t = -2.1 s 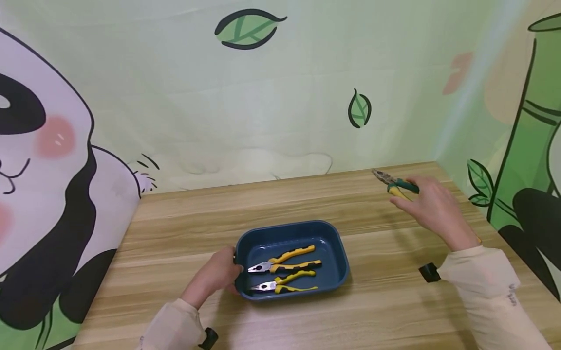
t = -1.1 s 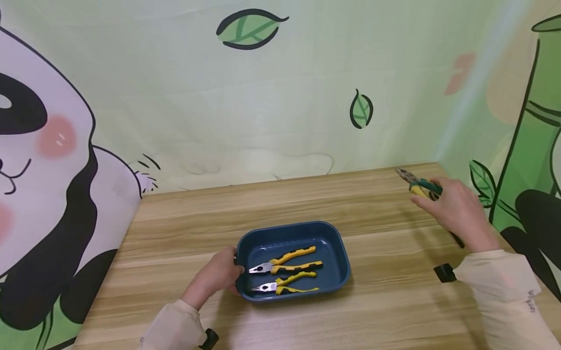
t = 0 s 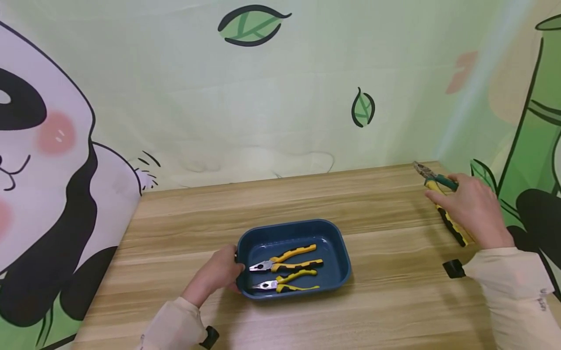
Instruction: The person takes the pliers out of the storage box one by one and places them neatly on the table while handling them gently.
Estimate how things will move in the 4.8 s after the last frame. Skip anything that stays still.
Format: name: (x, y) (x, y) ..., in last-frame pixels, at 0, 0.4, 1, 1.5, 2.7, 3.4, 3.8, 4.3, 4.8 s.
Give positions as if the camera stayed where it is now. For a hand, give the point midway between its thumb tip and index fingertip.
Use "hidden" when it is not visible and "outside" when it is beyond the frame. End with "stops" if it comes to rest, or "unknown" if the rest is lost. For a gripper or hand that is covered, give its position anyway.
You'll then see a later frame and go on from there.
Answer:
pliers with green and yellow handles: (437, 180) (439, 179) (438, 178) (435, 183) (429, 193) (426, 199) (424, 202) (423, 204) (422, 206)
right hand: (421, 183) (423, 182) (422, 182) (420, 185) (412, 195) (412, 199) (412, 203) stops

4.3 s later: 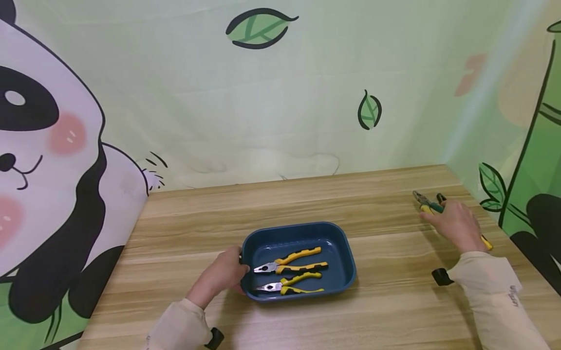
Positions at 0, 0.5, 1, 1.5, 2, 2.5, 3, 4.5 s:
right hand: (418, 207) (417, 209) (415, 210) (413, 210) (412, 210) (409, 215) stops

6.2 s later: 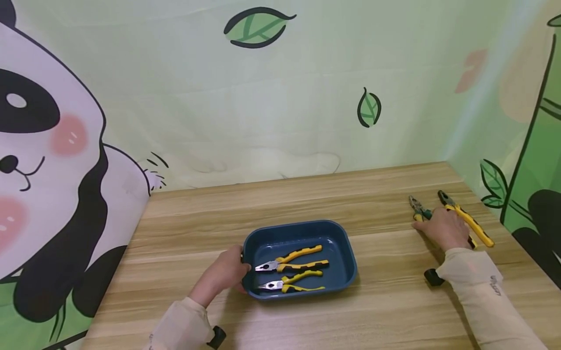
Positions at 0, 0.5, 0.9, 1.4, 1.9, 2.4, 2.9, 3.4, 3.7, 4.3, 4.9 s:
right hand: (407, 222) (407, 222) (407, 223) (410, 222) (413, 213) (409, 207) (405, 202) (403, 191) (404, 185) (409, 173) unknown

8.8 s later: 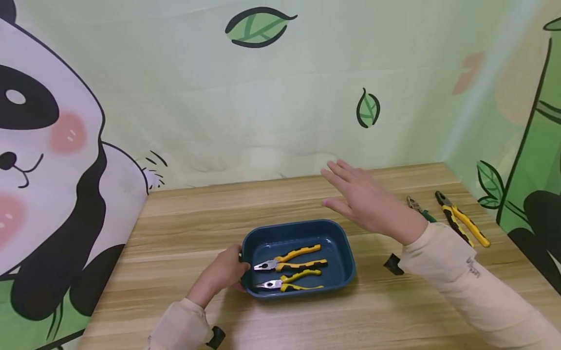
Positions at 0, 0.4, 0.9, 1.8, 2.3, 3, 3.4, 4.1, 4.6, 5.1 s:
right hand: (317, 186) (304, 192) (291, 196) (281, 199) (280, 199) (282, 209) (282, 220) (283, 235) (286, 242) (287, 245)

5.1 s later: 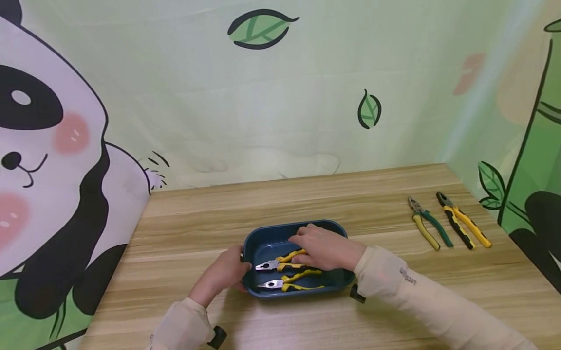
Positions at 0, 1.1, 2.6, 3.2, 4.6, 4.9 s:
long-nose pliers with orange-yellow and black handles: (290, 262) (290, 262) (289, 262) (286, 257) (285, 253) (283, 252)
right hand: (288, 245) (297, 254) (300, 254) (295, 252) (286, 249) (286, 252)

